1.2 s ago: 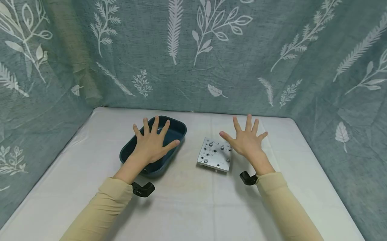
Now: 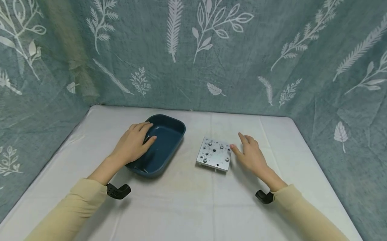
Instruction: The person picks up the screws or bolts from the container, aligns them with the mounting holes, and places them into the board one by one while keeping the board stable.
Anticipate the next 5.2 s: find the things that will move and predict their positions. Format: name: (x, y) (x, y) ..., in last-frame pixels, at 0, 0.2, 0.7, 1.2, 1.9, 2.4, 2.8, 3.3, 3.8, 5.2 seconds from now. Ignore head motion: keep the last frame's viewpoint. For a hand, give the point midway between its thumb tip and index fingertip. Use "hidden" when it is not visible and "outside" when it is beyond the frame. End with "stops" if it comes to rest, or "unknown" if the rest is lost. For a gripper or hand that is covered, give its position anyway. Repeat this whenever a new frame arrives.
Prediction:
small silver screw: hidden (150, 137) (150, 137) (150, 137) (150, 137) (157, 147) (159, 153) (159, 154) hidden hidden
left hand: (148, 131) (150, 133) (151, 135) (153, 135) (150, 138) (153, 147) (155, 151) (154, 152) (157, 155) (206, 153)
right hand: (227, 139) (227, 142) (221, 147) stops

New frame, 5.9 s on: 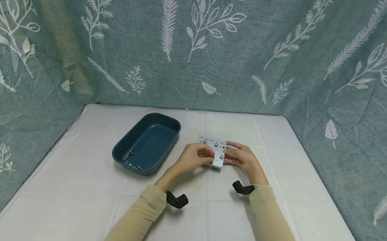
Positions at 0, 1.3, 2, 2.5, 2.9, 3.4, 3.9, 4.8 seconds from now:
left hand: (205, 156) (206, 159) (206, 160) (206, 160) (183, 152) (144, 163) (144, 166) (147, 164)

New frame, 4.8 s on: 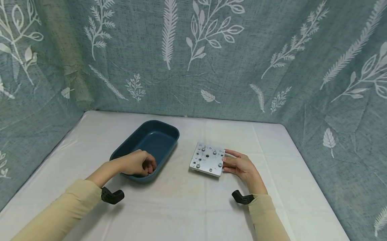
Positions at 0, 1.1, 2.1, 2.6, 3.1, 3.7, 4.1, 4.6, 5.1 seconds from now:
small silver screw: hidden (156, 147) (202, 144) (212, 146) stops
left hand: (146, 170) (151, 143) (196, 140) (206, 142) (206, 142) (205, 144) (205, 147) (204, 145) (199, 151)

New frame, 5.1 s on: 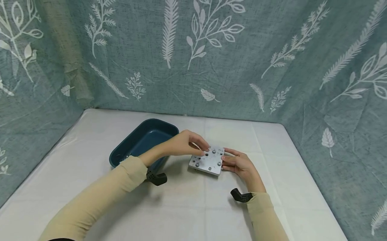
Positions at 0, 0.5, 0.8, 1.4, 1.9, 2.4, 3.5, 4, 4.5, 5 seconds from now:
large silver bolt: hidden hidden hidden hidden (146, 173) (148, 166) (161, 142) (176, 136) (190, 138) (206, 146)
left hand: (198, 150) (149, 154) (140, 168) (139, 171) (141, 170) (142, 161) (156, 135) (170, 129) (184, 130) (200, 140)

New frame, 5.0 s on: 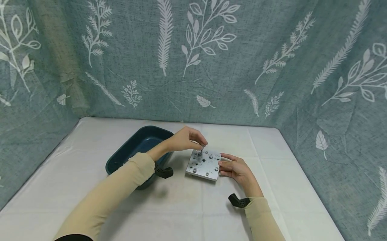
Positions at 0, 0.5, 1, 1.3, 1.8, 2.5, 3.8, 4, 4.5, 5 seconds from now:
large silver bolt: (203, 151) (205, 157) (205, 158) stops
left hand: (196, 145) (199, 151) (199, 155) (199, 155) (200, 156) (189, 159) (132, 169) (131, 168) (134, 173) (133, 168)

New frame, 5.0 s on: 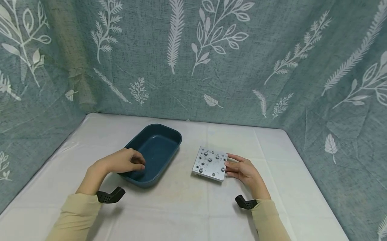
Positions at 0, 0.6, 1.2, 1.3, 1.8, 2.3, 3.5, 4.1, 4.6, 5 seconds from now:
left hand: (140, 166) (140, 170) (146, 175) (147, 175) (151, 169) (153, 156) (193, 153) (197, 156) (198, 158) (198, 159)

